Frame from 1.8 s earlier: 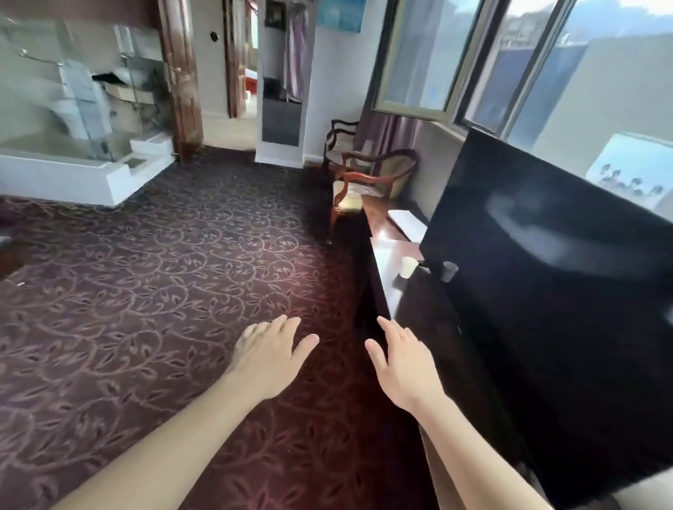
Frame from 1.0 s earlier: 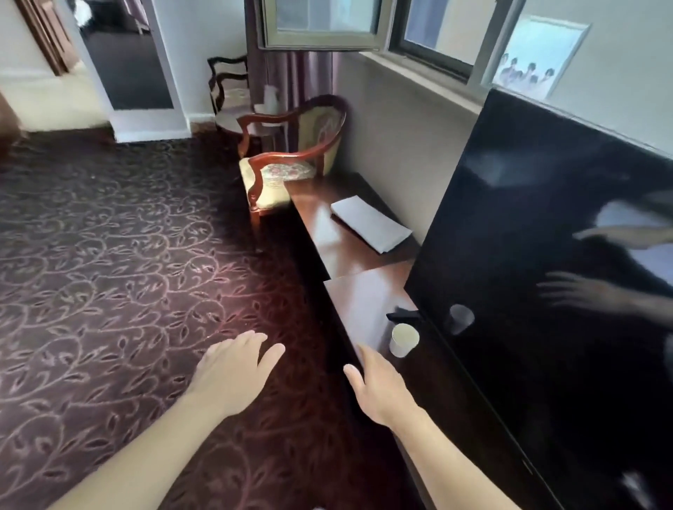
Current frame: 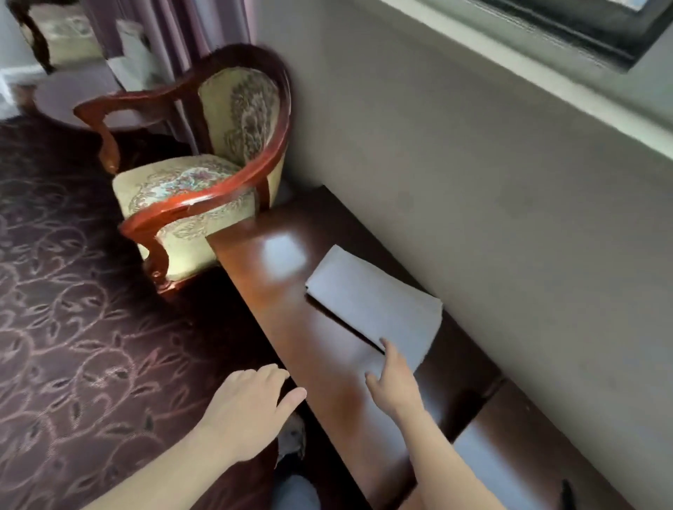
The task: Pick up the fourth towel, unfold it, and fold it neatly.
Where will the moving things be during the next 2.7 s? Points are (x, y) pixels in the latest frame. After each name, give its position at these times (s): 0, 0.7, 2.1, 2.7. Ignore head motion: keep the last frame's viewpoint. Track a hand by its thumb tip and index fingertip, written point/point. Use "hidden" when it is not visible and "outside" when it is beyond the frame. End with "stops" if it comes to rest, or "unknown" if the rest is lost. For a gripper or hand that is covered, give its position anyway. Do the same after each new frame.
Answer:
left hand: (305, 390)/(294, 361) (295, 275)/(288, 279) unknown
right hand: (369, 372)/(383, 341) (349, 304)/(348, 297) unknown

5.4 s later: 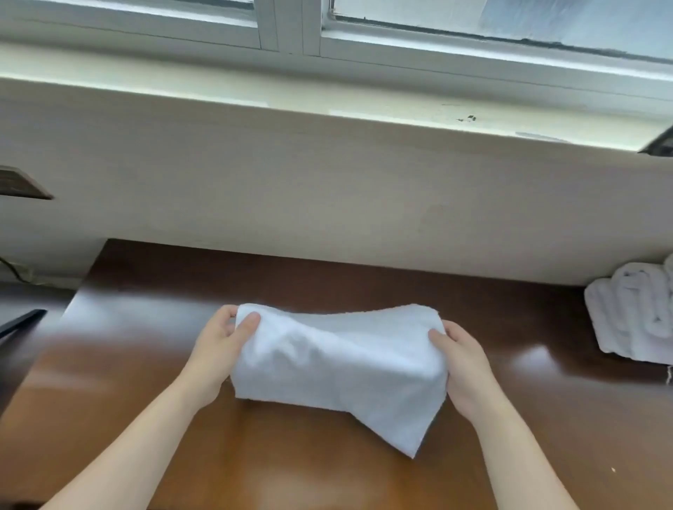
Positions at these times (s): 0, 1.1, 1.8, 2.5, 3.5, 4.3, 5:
white towel: (342, 363) (278, 358) (299, 370) (288, 371) (281, 348) (300, 316) (295, 324)
left hand: (256, 311)/(256, 318) (265, 380)/(267, 352) (292, 349)/(282, 318) (238, 397)/(251, 372) (206, 373)/(213, 364) (297, 326)/(297, 299) (242, 335)/(231, 314)
right hand: (431, 336)/(421, 326) (337, 379)/(347, 344) (331, 353)/(339, 324) (342, 370)/(353, 341) (386, 417)/(379, 420) (335, 322)/(343, 298) (371, 340)/(361, 327)

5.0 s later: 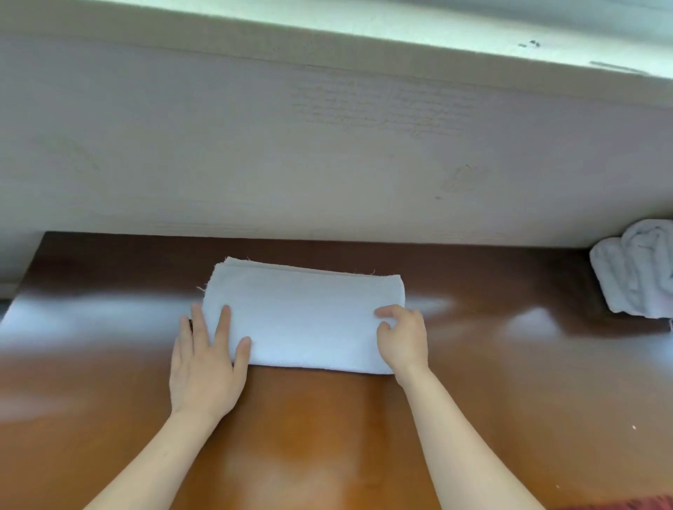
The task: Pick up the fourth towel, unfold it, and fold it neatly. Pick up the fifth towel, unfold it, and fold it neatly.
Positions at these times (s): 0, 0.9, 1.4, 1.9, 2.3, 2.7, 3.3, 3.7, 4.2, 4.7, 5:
white towel: (307, 318) outside outside outside outside outside outside outside hidden hidden hidden
left hand: (241, 336)/(222, 311) outside outside outside outside outside outside outside unknown
right hand: (389, 325)/(375, 311) outside outside outside outside outside outside outside unknown

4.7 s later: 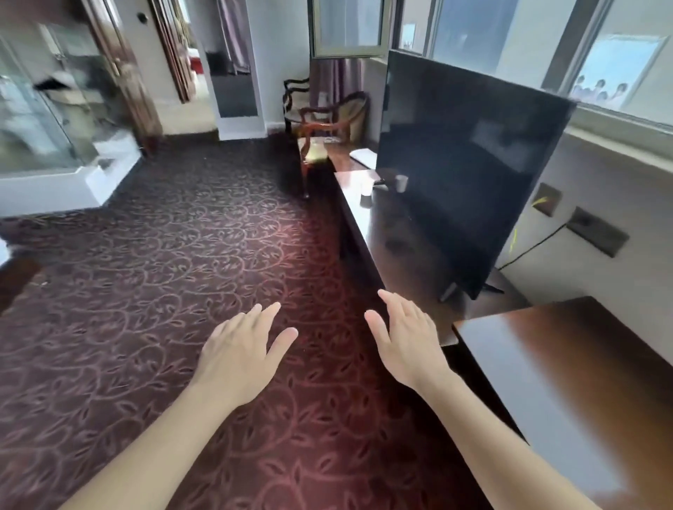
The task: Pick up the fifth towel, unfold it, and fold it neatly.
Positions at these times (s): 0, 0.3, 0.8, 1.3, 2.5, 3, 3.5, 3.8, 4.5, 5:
white towel: (364, 158) (364, 158) (364, 158) (364, 158) (364, 158) (371, 154) (370, 127) (364, 103) (321, 78) (312, 113)
left hand: (291, 328)/(276, 296) (255, 227)/(252, 226) (261, 158)/(263, 162) (292, 119)/(293, 129) (346, 132)/(347, 137) (357, 149)/(356, 152) (364, 125)/(364, 127) (370, 105)/(369, 107) (328, 59)/(329, 65) (319, 88)/(322, 97)
right hand: (368, 309)/(381, 294) (298, 220)/(314, 220) (294, 159)/(306, 158) (312, 123)/(321, 136) (366, 143)/(370, 150) (378, 162)/(384, 167) (374, 132)/(374, 134) (378, 96)/(378, 98) (336, 83)/(338, 83) (320, 113)/(326, 111)

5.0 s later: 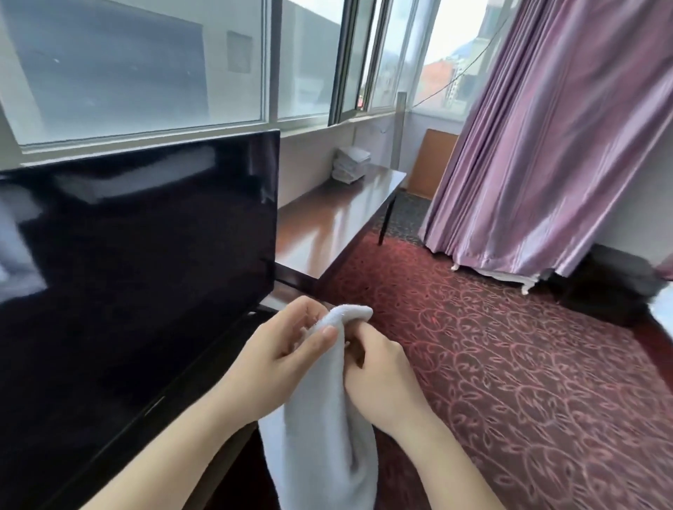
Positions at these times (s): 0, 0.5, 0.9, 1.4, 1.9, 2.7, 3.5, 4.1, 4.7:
white towel: (319, 426) (387, 246) (396, 210) (356, 184) (335, 194) (329, 206) (329, 218) (325, 221) (319, 218)
left hand: (337, 325)/(333, 329) (395, 205)/(390, 214) (396, 175)/(392, 181) (346, 157)/(346, 161) (310, 186)/(310, 192) (316, 200)/(316, 201) (336, 224)/(334, 229) (312, 211)/(299, 210) (339, 225)/(327, 222)
right hand: (341, 347)/(327, 340) (407, 231)/(401, 229) (409, 202)/(405, 200) (372, 174)/(370, 174) (349, 179)/(346, 180) (337, 198)/(341, 197) (355, 211)/(350, 206) (319, 206)/(313, 201) (344, 210)/(344, 207)

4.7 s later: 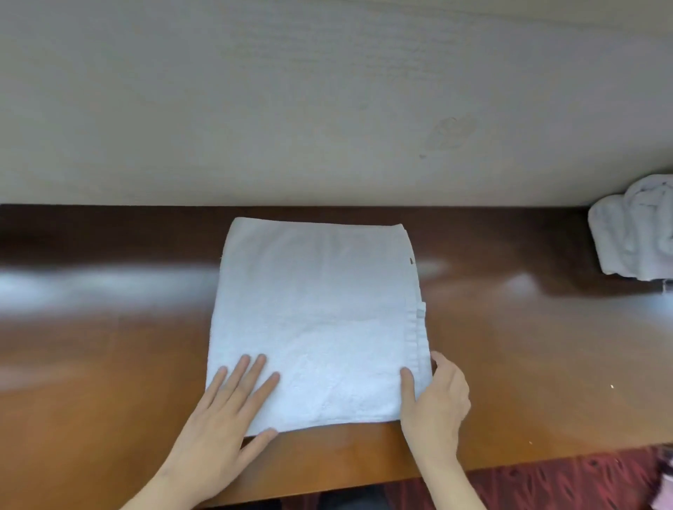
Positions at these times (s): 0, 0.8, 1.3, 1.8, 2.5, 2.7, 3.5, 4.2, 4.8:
white towel: (318, 321) (319, 329) (314, 333) (307, 343) (287, 312) (286, 354) (271, 318) (286, 363) (290, 343)
left hand: (273, 427)/(274, 374) (214, 430)/(220, 394) (207, 424)/(217, 403) (175, 431)/(201, 427) (35, 355)/(101, 352) (141, 497)/(179, 465) (22, 364)/(74, 325) (185, 404)/(197, 410) (267, 341)/(259, 294)
right hand: (405, 373)/(431, 358) (426, 403)/(423, 404) (411, 399)/(407, 409) (424, 402)/(420, 417) (500, 321)/(472, 326) (426, 398)/(414, 403) (484, 275)/(490, 262) (400, 397)/(408, 389) (334, 304)/(348, 271)

